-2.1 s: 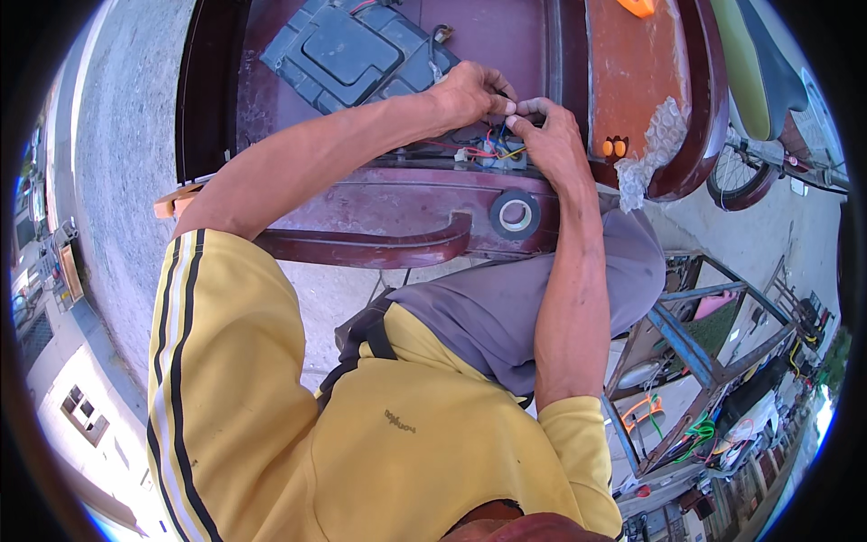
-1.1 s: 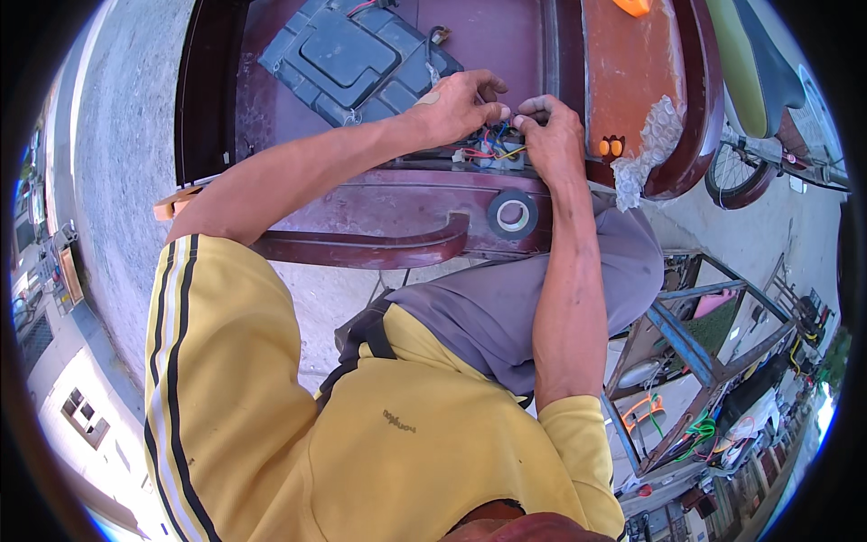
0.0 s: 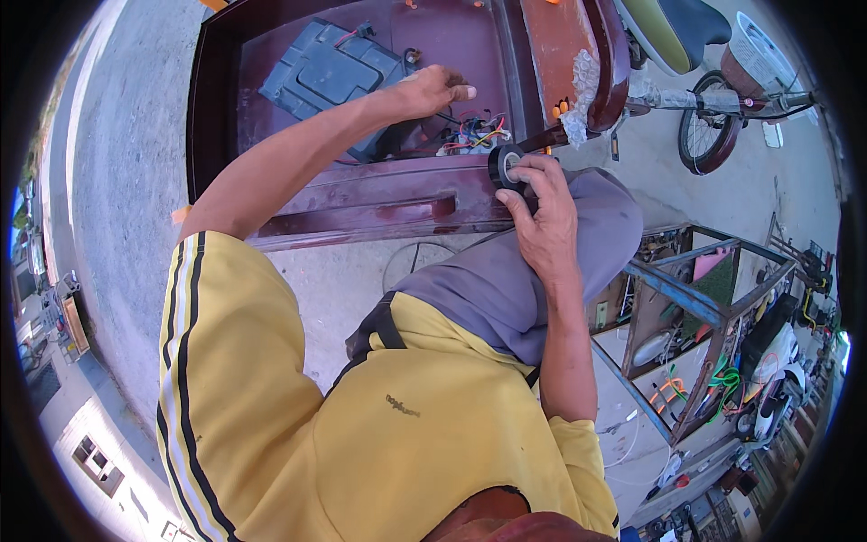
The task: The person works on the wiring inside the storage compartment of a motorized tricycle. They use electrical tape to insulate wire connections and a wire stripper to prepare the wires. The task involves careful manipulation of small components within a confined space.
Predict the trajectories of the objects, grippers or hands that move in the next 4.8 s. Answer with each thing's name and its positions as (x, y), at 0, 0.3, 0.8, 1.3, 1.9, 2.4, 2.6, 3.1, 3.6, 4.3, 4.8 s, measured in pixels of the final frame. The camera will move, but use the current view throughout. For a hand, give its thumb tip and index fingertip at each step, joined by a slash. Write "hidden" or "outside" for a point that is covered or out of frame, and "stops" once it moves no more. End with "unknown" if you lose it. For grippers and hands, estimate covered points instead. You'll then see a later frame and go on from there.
black electrical tape roll: (508, 168) (535, 165) (550, 176) (549, 176) (544, 174) (545, 175) (546, 175) (545, 180) (540, 186) (530, 181) (532, 180)
left hand: (471, 97)/(462, 91) (471, 126)/(476, 114) (513, 197)/(530, 176) (512, 209)/(521, 192) (511, 208)/(516, 189) (509, 207)/(518, 189) (515, 208)/(522, 188) (509, 208)/(516, 187) (497, 196)/(499, 187) (493, 196)/(493, 189) (490, 200)/(488, 187)
right hand: (505, 197)/(516, 175) (521, 190)/(534, 172) (522, 212)/(552, 194) (527, 215)/(556, 196) (525, 213)/(550, 194) (527, 212)/(551, 195) (529, 213)/(554, 196) (525, 216)/(551, 201) (517, 217)/(542, 202) (512, 219)/(535, 199) (513, 214)/(535, 196)

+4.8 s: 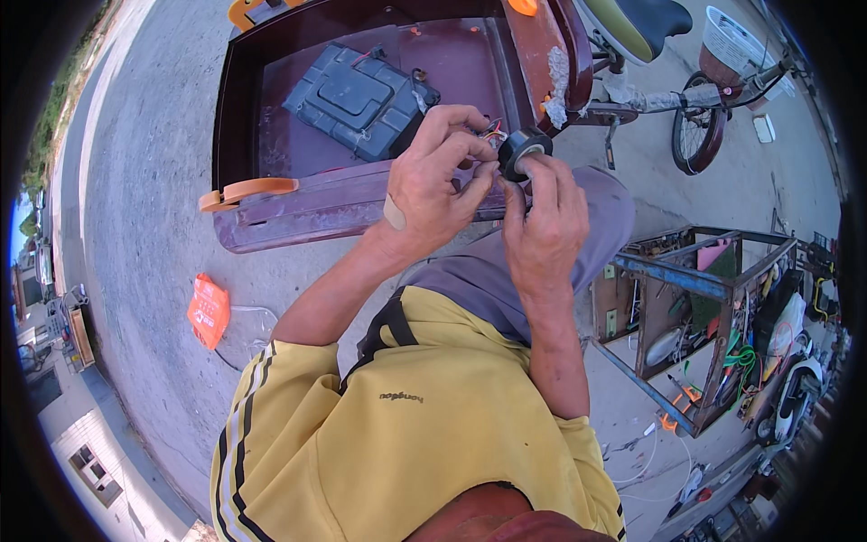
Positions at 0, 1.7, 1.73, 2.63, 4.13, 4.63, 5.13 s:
black electrical tape roll: (524, 154) (515, 151) (515, 150) (535, 127) (486, 177) stops
bundle of colored wires: (493, 133) (493, 133) (493, 133) (493, 133) (493, 133) (472, 131) (472, 130)
short strip of black tape: hidden hidden hidden hidden (470, 89) (473, 107) (469, 110)
left hand: (489, 168)/(486, 154) (479, 180)/(460, 156) (485, 178)/(461, 153) (487, 154)/(500, 136) (476, 103)/(474, 93) (484, 121)/(473, 109) (477, 126)/(470, 116)
right hand: (511, 184)/(526, 161) (517, 170)/(531, 157) (516, 169)/(532, 156) (526, 153)/(546, 131) (503, 151)/(504, 136) (497, 122)/(493, 115) (489, 123)/(485, 120)

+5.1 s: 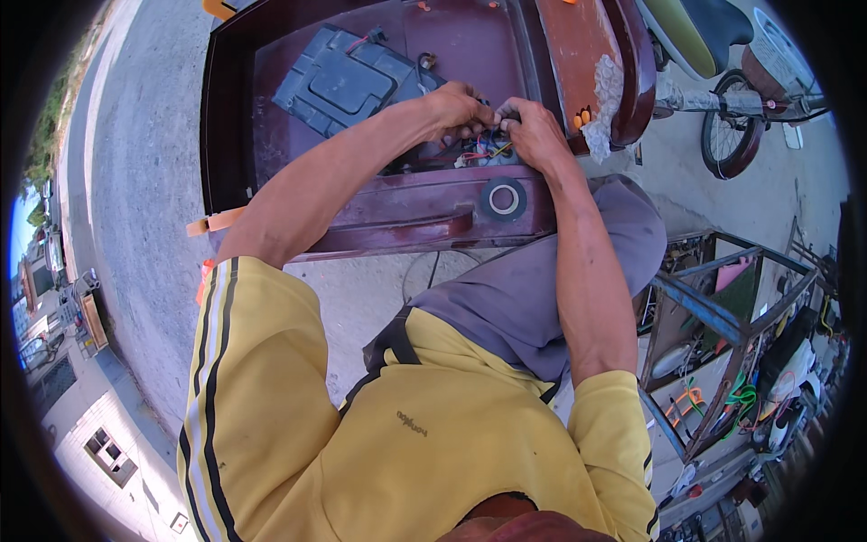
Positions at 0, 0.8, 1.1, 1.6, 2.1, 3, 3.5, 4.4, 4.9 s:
bundle of colored wires: (488, 142) (491, 141) (494, 140) (499, 139) (503, 141) (494, 138) (498, 141) (506, 144) (499, 140)
short strip of black tape: (485, 103) (488, 102) (489, 99) (485, 113) (486, 111) (487, 107) hidden hidden (491, 124)
left hand: (494, 124)/(486, 108) (485, 100)/(487, 97) (482, 100)/(488, 97) (475, 110)/(487, 96) (484, 109)/(499, 91) (488, 114)/(488, 100) (488, 119)/(477, 108) (486, 121)/(482, 116) (496, 117)/(486, 127)

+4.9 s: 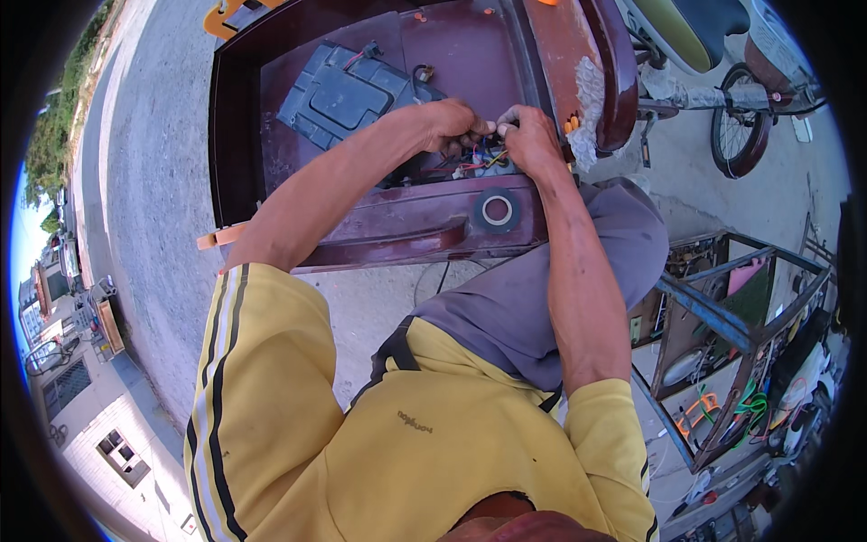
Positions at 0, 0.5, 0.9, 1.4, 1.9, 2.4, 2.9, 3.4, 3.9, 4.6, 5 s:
short strip of black tape: (489, 133) (490, 132) (488, 134) (488, 124) (487, 114) (482, 114) (484, 114) hidden hidden (489, 134) (490, 135)
left hand: (494, 126)/(484, 136) (494, 124)/(485, 136) (487, 147)/(479, 126) (490, 130)/(485, 122) (494, 116)/(486, 128) (492, 122)/(489, 127) (490, 126)/(478, 124) (487, 133)/(485, 123) (487, 129)/(480, 126) (490, 128)/(486, 138) (482, 151)/(482, 142)

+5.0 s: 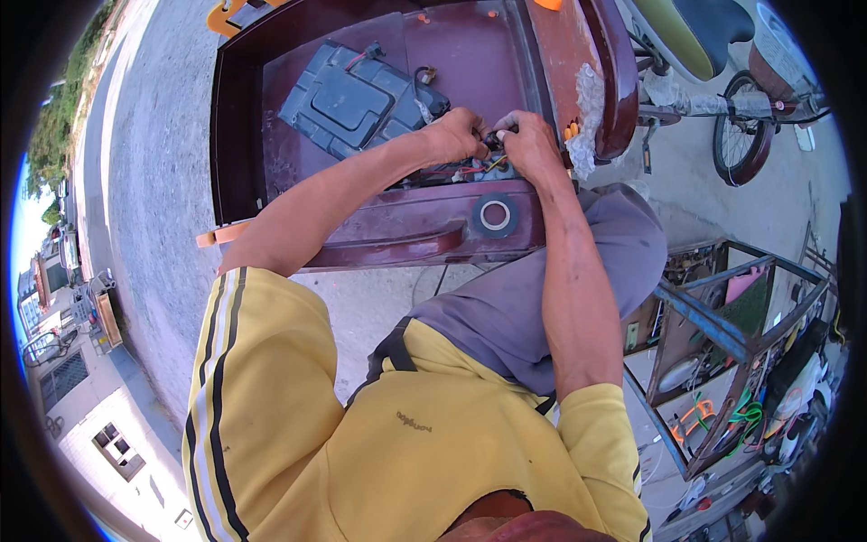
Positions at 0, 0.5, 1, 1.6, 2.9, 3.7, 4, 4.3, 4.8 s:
left hand: (482, 154)/(482, 145) (490, 137)/(488, 123) (483, 127)/(482, 125) (486, 131)/(479, 123) (487, 133)/(479, 126) (490, 127)/(485, 124) (489, 137)/(484, 129) (490, 134)/(489, 139) (497, 135)/(491, 135)

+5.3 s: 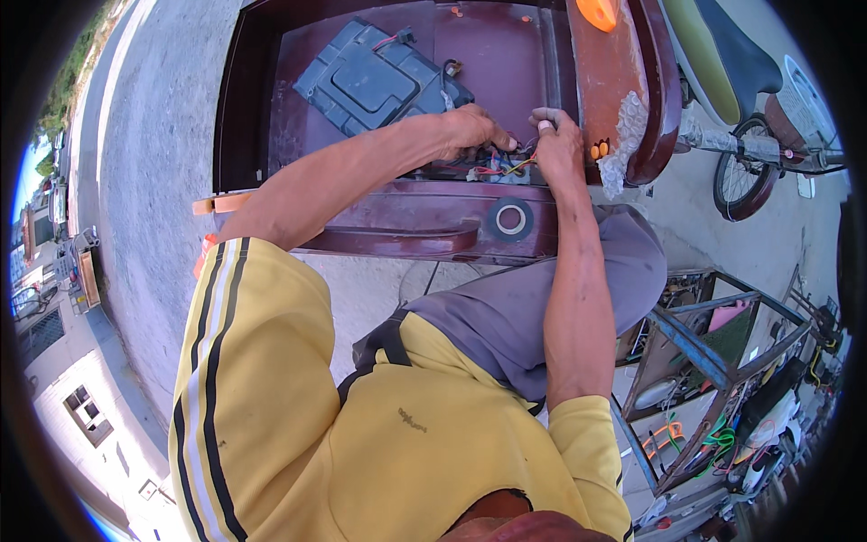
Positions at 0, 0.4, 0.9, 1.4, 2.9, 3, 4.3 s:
right hand: (547, 120)/(538, 112) (533, 132)/(530, 126) (531, 154)/(533, 136) (539, 152)/(532, 139) (527, 149)/(521, 140) stops

